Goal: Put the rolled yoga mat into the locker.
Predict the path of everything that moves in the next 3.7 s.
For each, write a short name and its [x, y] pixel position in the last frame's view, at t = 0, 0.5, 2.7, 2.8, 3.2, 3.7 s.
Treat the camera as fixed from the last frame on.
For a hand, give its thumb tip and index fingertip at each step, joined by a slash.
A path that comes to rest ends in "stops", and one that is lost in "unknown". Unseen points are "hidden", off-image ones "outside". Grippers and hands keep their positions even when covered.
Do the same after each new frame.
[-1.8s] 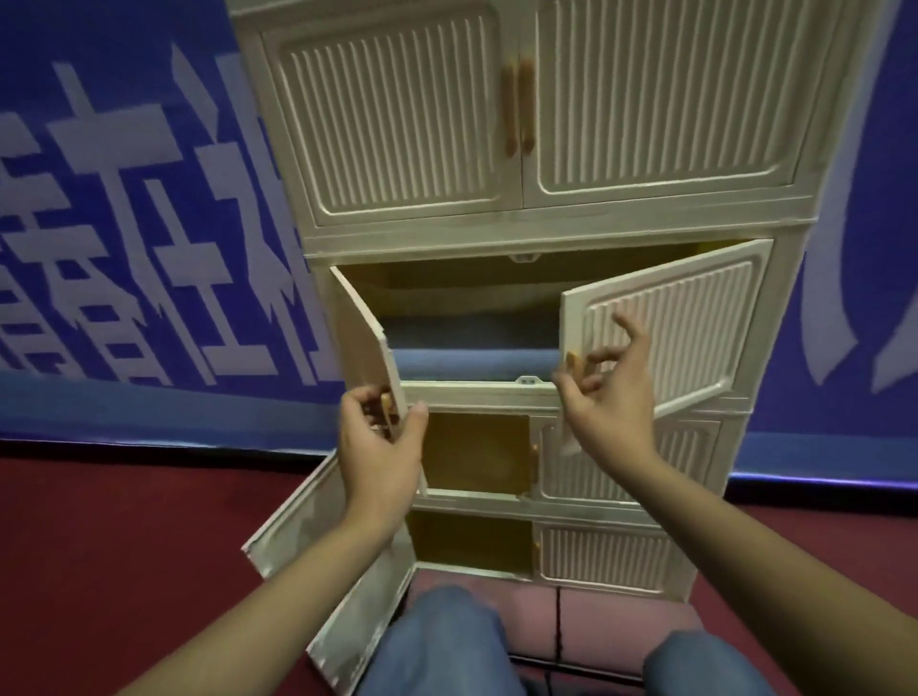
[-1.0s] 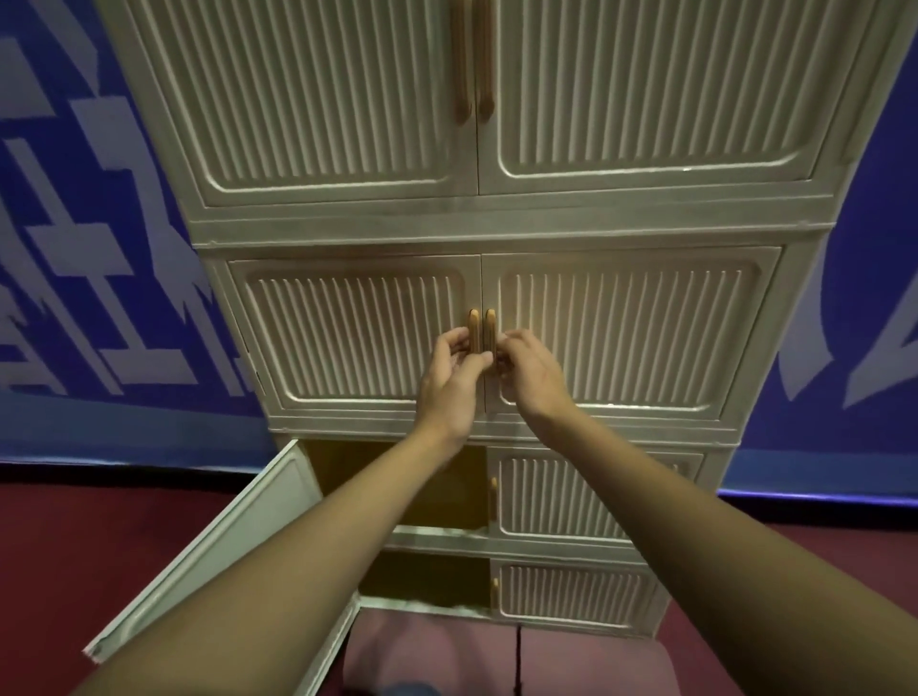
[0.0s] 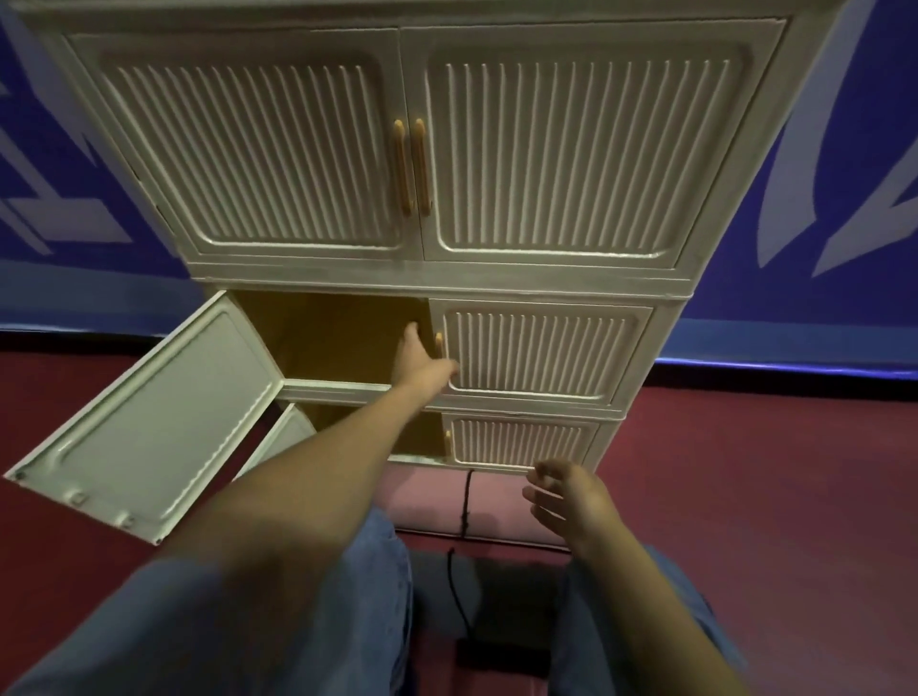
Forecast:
white ribbed locker door: [538, 352] [540, 371] [687, 448] stops
rolled gray yoga mat: [480, 596] [480, 596] hidden [478, 650] [495, 558] [543, 532]
left hand: [457, 367]/[415, 325] [425, 369]/[444, 370] unknown
right hand: [545, 473]/[532, 474] [521, 472]/[513, 475] [501, 542]/[499, 526] [518, 537]/[516, 526] [543, 503]/[544, 500] [590, 534]/[595, 486]

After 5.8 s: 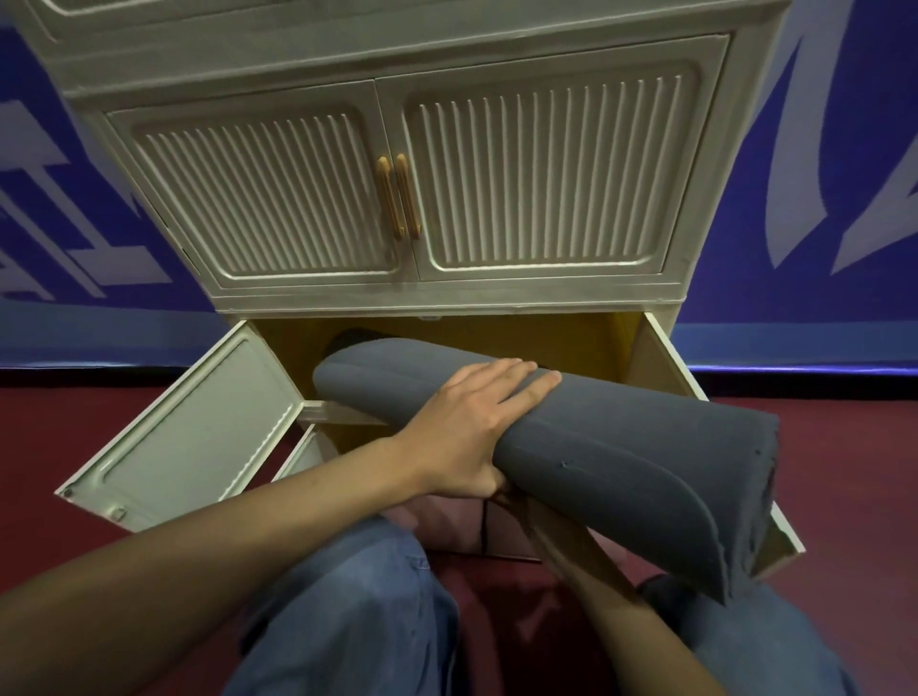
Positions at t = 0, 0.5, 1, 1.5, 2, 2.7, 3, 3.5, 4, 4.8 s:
white ribbed locker door: [189, 428] [189, 428] [189, 428] [189, 428] [189, 428] [189, 428] [189, 428] [189, 428] [240, 425] [352, 371]
white ribbed locker door: [667, 376] [667, 376] [667, 376] [667, 376] [667, 376] [667, 376] [664, 467] [573, 431] [566, 414] [530, 366]
rolled gray yoga mat: [524, 431] [490, 399] [464, 377] [449, 346] [448, 361] [439, 377] [439, 377] [439, 377] [439, 377] hidden
left hand: [502, 478]/[548, 371] [489, 445]/[520, 365] [453, 409]/[482, 338] [463, 388]/[455, 376] [475, 400]/[478, 364] [521, 552]/[508, 526] [519, 565]/[509, 538] [352, 458]/[319, 417] [188, 527]/[125, 512] [446, 400]/[428, 366]

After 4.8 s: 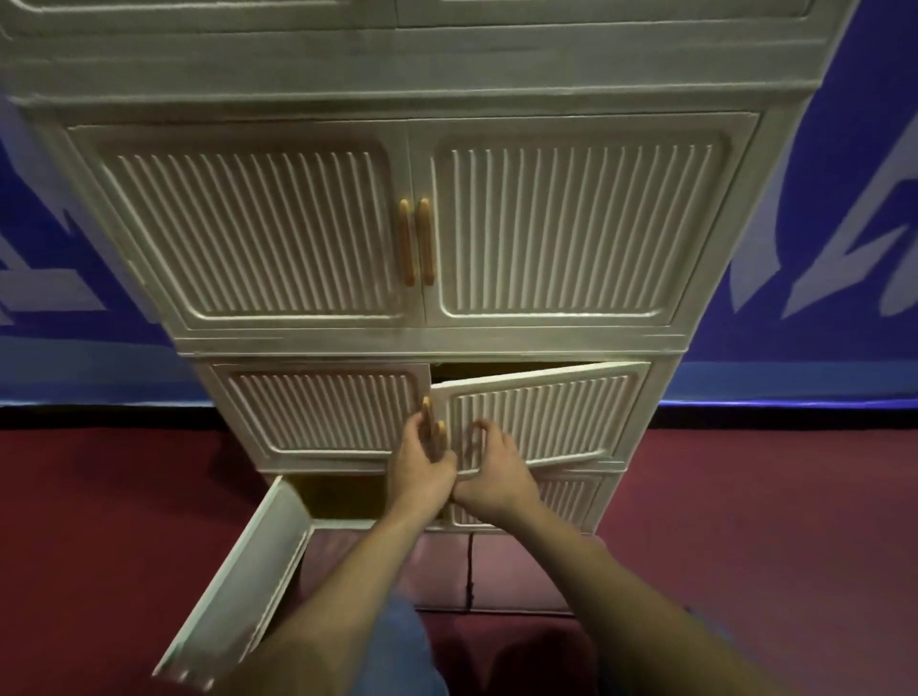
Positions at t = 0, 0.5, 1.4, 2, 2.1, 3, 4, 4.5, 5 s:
white ribbed locker door: [327, 413] [324, 412] [306, 407] stops
white ribbed locker door: [559, 502] [559, 502] [559, 502] [559, 502] [559, 502] [525, 491] [537, 505] [555, 539] [633, 572]
rolled pink yoga mat: [462, 571] [462, 571] [462, 571] [464, 554] [466, 555] [480, 598] [464, 602] [479, 646] [506, 656]
left hand: [450, 452]/[428, 414] [450, 448]/[421, 405] [464, 568]/[449, 562] [509, 588]/[490, 559] [509, 576]/[492, 550] [456, 511]/[449, 504] [438, 659]/[455, 580] [430, 680]/[473, 640] outside/[501, 651]
right hand: [440, 482]/[478, 421] [462, 492]/[493, 443] [550, 580]/[563, 576] [538, 545]/[539, 541] [533, 541]/[533, 537] [547, 581]/[551, 573] [536, 552]/[525, 505] [560, 571]/[550, 533] [645, 609]/[647, 596]

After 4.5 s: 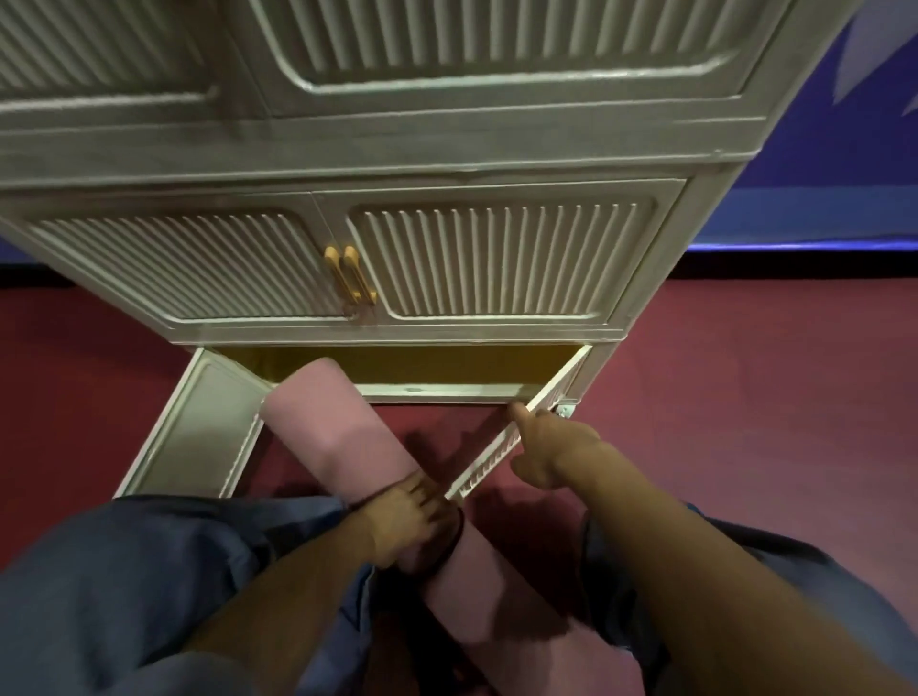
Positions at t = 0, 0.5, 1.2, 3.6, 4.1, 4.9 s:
white ribbed locker door: [519, 423] [626, 476] [632, 473] [586, 408] stops
rolled pink yoga mat: [423, 531] [431, 569] [467, 564] [464, 581] [536, 498] [487, 533]
left hand: [384, 547]/[432, 509] [376, 593]/[451, 532] [401, 574]/[471, 506] unknown
right hand: [521, 458]/[517, 413] [616, 505]/[623, 486] [635, 520]/[632, 490] [455, 514]/[513, 499] [498, 472]/[556, 448] [475, 548]/[543, 483]

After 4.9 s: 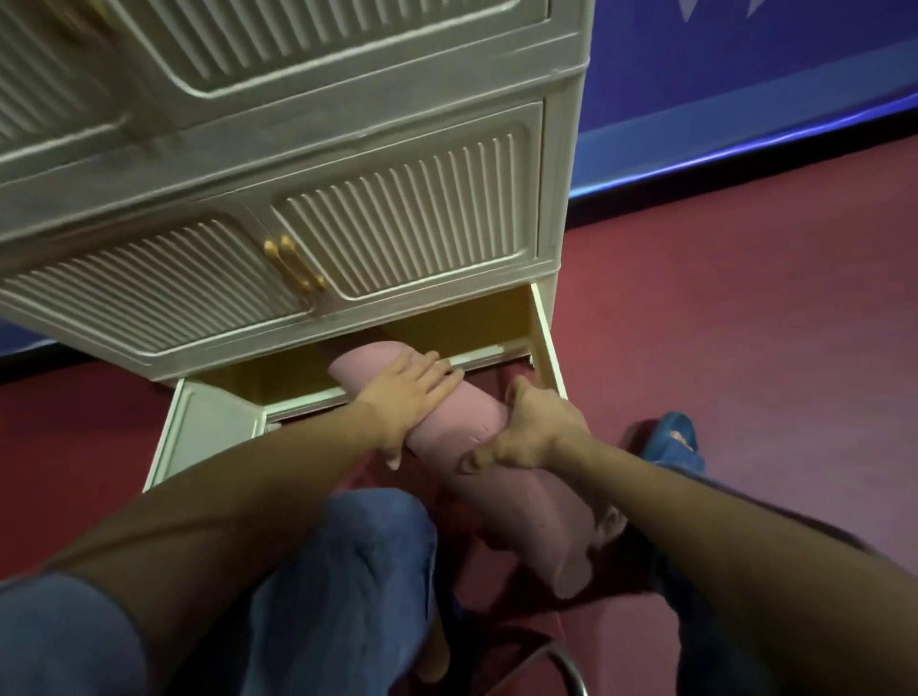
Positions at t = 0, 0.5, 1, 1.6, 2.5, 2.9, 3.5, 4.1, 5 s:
white ribbed locker door: [205, 433] [205, 433] [205, 433] [205, 433] [205, 433] [205, 433] [205, 433] [188, 468] [284, 411]
white ribbed locker door: [545, 352] [545, 352] [545, 352] [545, 352] [545, 352] [545, 352] [545, 352] [544, 393] [463, 357]
rolled pink yoga mat: [456, 438] [449, 435] [418, 369] [409, 364] [405, 340] [403, 330] stops
left hand: [396, 461]/[452, 361] [405, 448]/[450, 370] [386, 406]/[391, 327] [393, 364]/[369, 345] unknown
right hand: [459, 467]/[512, 406] [468, 412]/[512, 430] [515, 344]/[539, 335] [483, 369]/[505, 376] [439, 318]/[466, 330] [415, 323]/[409, 338] [463, 366]/[466, 359] [495, 391]/[535, 345] [425, 367]/[428, 386]

